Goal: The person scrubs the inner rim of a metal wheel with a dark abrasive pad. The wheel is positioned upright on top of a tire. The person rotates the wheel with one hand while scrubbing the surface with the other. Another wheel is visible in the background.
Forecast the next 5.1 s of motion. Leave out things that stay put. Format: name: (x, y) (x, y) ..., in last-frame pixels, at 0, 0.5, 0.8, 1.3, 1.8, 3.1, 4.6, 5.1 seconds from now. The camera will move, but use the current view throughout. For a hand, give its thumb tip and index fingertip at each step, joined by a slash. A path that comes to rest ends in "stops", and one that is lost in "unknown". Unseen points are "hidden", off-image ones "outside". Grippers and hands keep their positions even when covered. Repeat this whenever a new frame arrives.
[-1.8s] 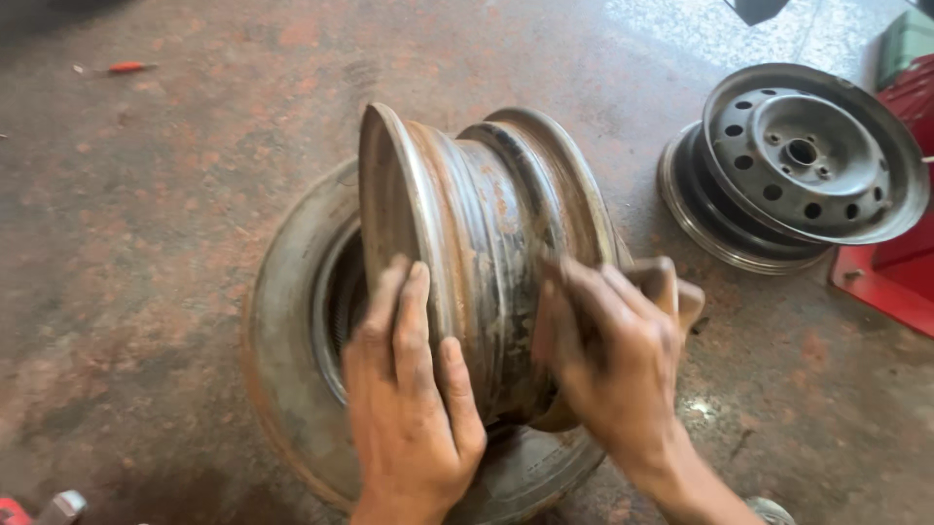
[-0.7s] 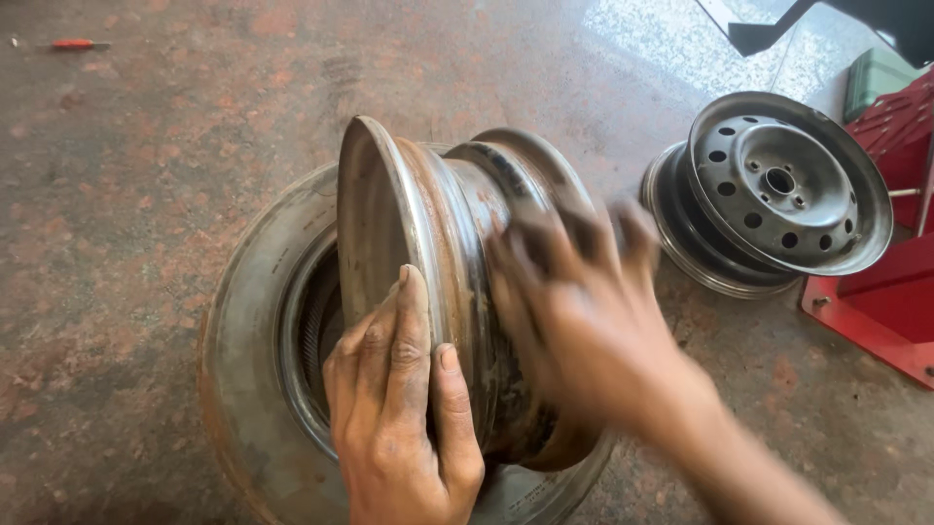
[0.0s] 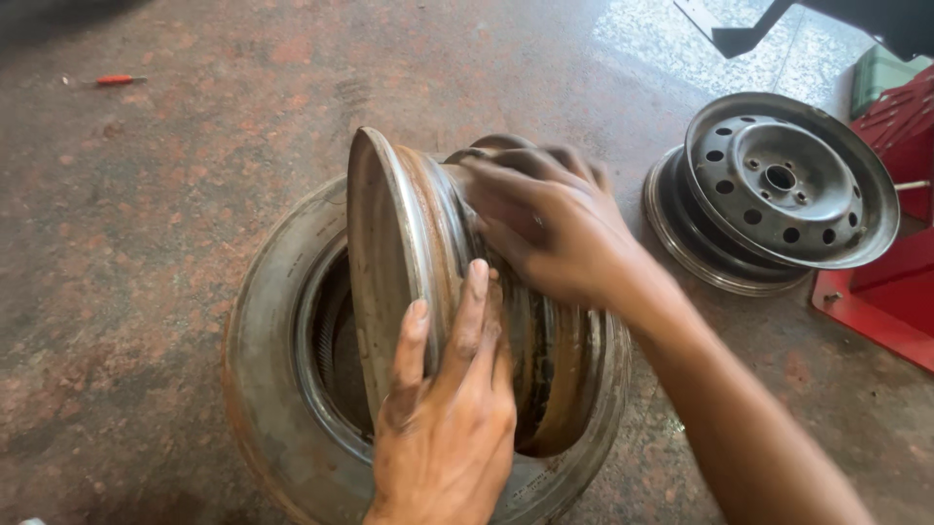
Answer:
rusty steel wheel rim: (479, 295) (478, 303) (464, 303) (451, 294) (457, 297) (450, 298) (459, 300) (461, 278)
small reddish-brown abrasive pad: hidden (481, 294) hidden hidden hidden hidden (513, 314) (428, 175)
left hand: (507, 374)/(492, 293) (439, 234)/(417, 161) (432, 234)/(417, 167) (431, 233)/(417, 168) (434, 241)/(422, 178) (418, 351)/(416, 337) (438, 391)/(389, 361) (473, 425)/(420, 395)
right hand: (480, 232)/(474, 168) (523, 361)/(499, 272) (535, 307)/(499, 232) (490, 293)/(465, 248) (491, 266)/(476, 210) (426, 240)/(409, 187) (518, 349)/(522, 294) (457, 206)/(452, 183)

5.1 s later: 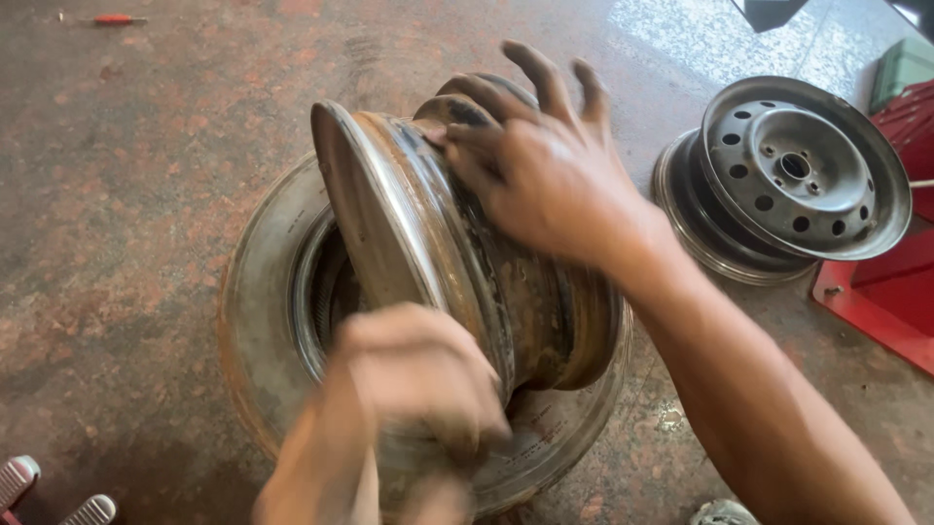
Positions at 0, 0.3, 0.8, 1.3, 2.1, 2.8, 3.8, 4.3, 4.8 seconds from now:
rusty steel wheel rim: (467, 248) (463, 254) (479, 267) (466, 268) (463, 274) (475, 272) (488, 264) (474, 279) (477, 266)
small reddish-brown abrasive pad: (439, 139) (519, 282) (524, 356) (520, 340) (514, 315) hidden hidden (513, 149) hidden
left hand: (484, 387)/(427, 358) (488, 368)/(475, 369) (463, 275)/(459, 328) (463, 279)/(459, 307) (478, 323)/(473, 349) (488, 298)/(432, 233) (480, 318)/(430, 258) (461, 368)/(426, 341) (475, 305)/(472, 349)
right hand: (468, 172)/(463, 150) (528, 304)/(518, 250) (528, 349)/(521, 310) (512, 282)/(492, 239) (520, 325)/(521, 275) (572, 252)/(539, 198) (539, 184)/(525, 147) (545, 182)/(530, 147) (547, 196)/(537, 166)

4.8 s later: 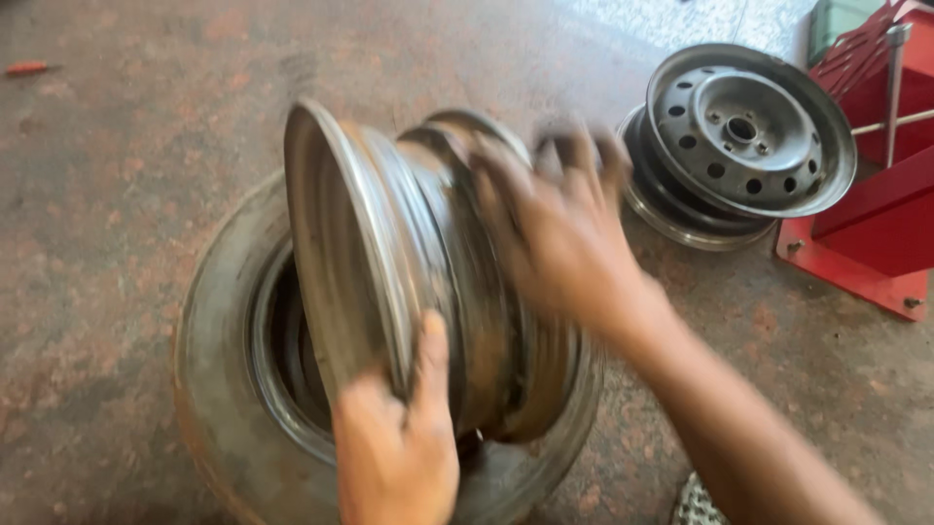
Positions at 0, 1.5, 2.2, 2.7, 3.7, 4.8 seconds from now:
rusty steel wheel rim: (430, 277) (426, 283) (416, 283) (411, 267) (414, 288) (415, 267)
small reddish-brown abrasive pad: hidden (451, 201) (405, 150) (421, 152) (471, 327) (483, 332)
left hand: (431, 322)/(438, 362) (397, 304)/(396, 301) (397, 308)/(392, 308) (416, 354)/(386, 340) (423, 317)/(409, 312) (437, 343)/(426, 336)
right hand: (493, 194)/(480, 161) (491, 251)/(469, 195) (438, 185)/(413, 133) (468, 217)/(442, 149) (484, 356)/(470, 287) (503, 376)/(485, 317)

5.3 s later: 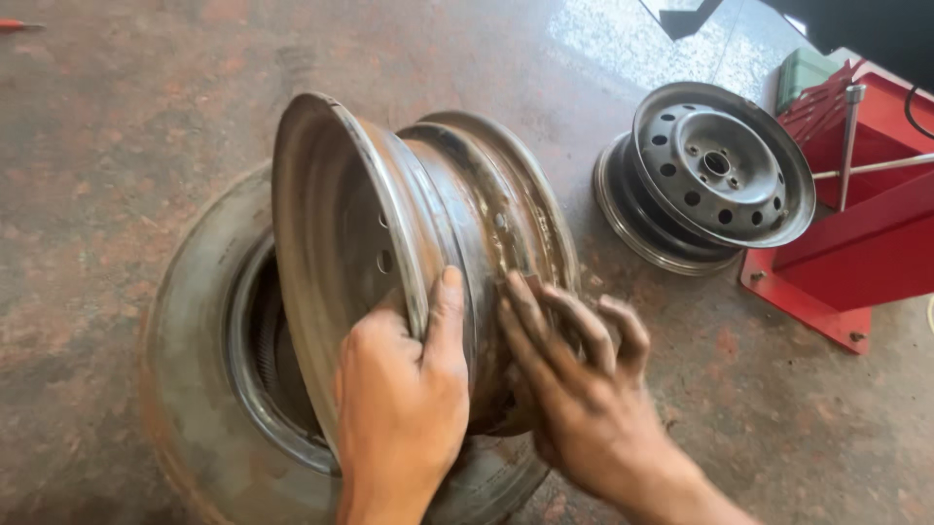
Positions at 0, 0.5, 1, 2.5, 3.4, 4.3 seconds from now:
rusty steel wheel rim: (420, 274) (415, 263) (414, 254) (408, 250) (412, 253) (426, 260)
small reddish-brown abrasive pad: (485, 291) (501, 265) (517, 239) (458, 305) (431, 156) hidden
left hand: (454, 256)/(438, 306) (453, 279)/(446, 300) (451, 276)/(449, 293) (411, 284)/(373, 198) (427, 298)/(379, 214) (417, 301)/(370, 215)
right hand: (510, 349)/(490, 283) (518, 254)/(503, 191) (526, 293)/(526, 227) (479, 361)/(464, 303) (426, 187)/(443, 204) (446, 256)/(463, 275)

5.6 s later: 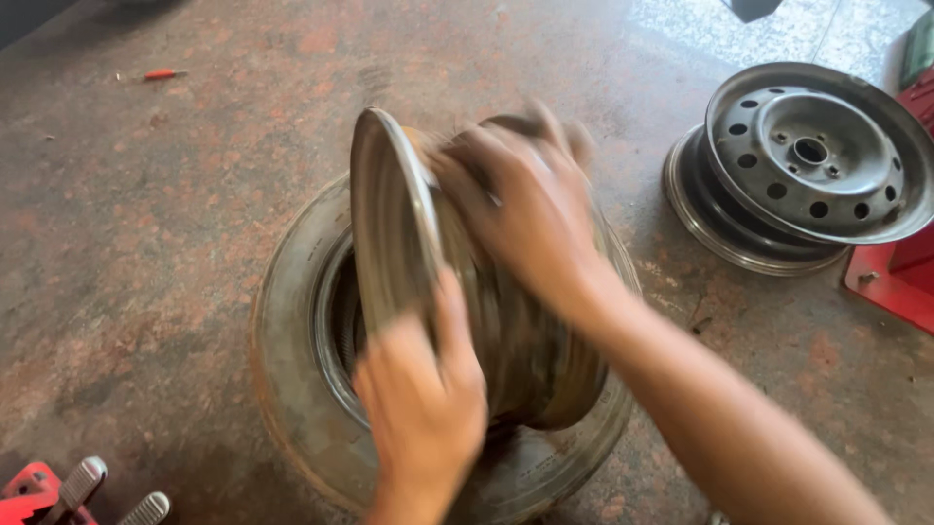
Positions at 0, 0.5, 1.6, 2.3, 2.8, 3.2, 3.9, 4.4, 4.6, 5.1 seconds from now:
rusty steel wheel rim: (479, 277) (491, 268) (492, 249) (478, 253) (464, 241) (459, 243) (482, 246) (467, 245) (457, 242) (464, 237)
small reddish-brown abrasive pad: hidden (445, 153) (455, 159) (559, 240) (489, 291) hidden hidden hidden hidden hidden
left hand: (447, 278)/(458, 326) (449, 238)/(465, 295) (463, 296)/(476, 332) (471, 297)/(461, 222) (457, 291)/(442, 217) (458, 291)/(451, 221) (485, 251)/(466, 186) (487, 255)/(469, 165) (485, 254)/(469, 161) (491, 259)/(475, 169)
right hand: (447, 165)/(453, 162) (445, 137)/(465, 138) (449, 115)/(469, 125) (560, 160)/(544, 168) (487, 321)/(500, 283) (491, 242)/(502, 196) (563, 259)/(555, 192) (553, 210)/(560, 157) (547, 272)/(559, 207) (572, 205)/(569, 155)

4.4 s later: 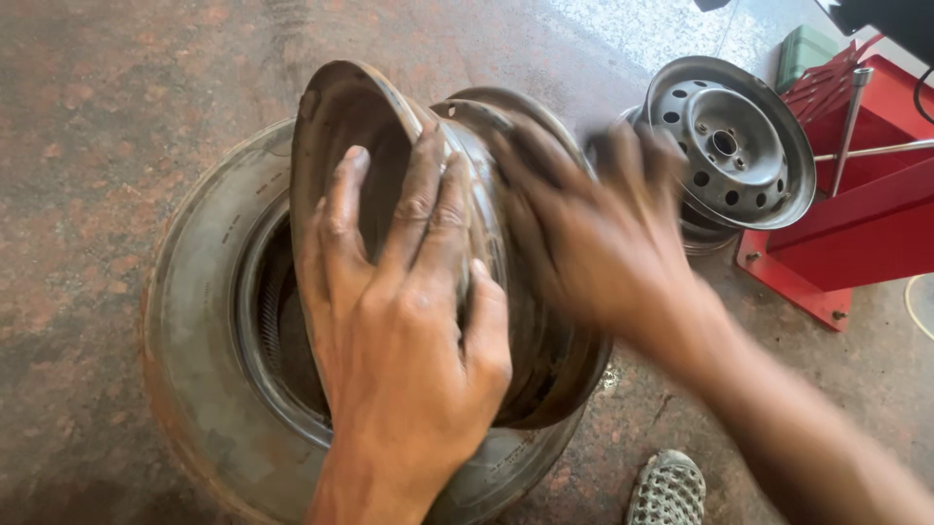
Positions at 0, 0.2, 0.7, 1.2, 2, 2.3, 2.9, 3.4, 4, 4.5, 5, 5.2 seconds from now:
rusty steel wheel rim: (450, 255) (436, 251) (447, 245) (456, 249) (460, 258) (462, 251) (475, 254) (485, 259) (483, 245) (470, 259) (456, 248) (483, 271)
small reddish-brown abrasive pad: hidden hidden hidden hidden hidden hidden (559, 256) (499, 143) (552, 255) (543, 227) hidden hidden
left hand: (473, 266)/(451, 155) (471, 265)/(450, 150) (480, 272)/(461, 161) (475, 284)/(469, 187) (471, 293)/(462, 192) (465, 276)/(454, 185) (460, 285)/(443, 197) (467, 287)/(454, 210) (464, 288)/(446, 213) (455, 292)/(438, 218) (466, 361)/(442, 402) (505, 286)/(477, 299)
right hand: (520, 207)/(519, 146) (523, 277)/(531, 204) (544, 202)/(536, 146) (535, 281)/(555, 194) (517, 238)/(543, 150) (524, 240)/(544, 160) (562, 284)/(565, 205) (527, 204)/(504, 156) (564, 304)/(557, 236) (554, 281)/(544, 215) (555, 199)/(537, 149) (561, 235)/(549, 176)

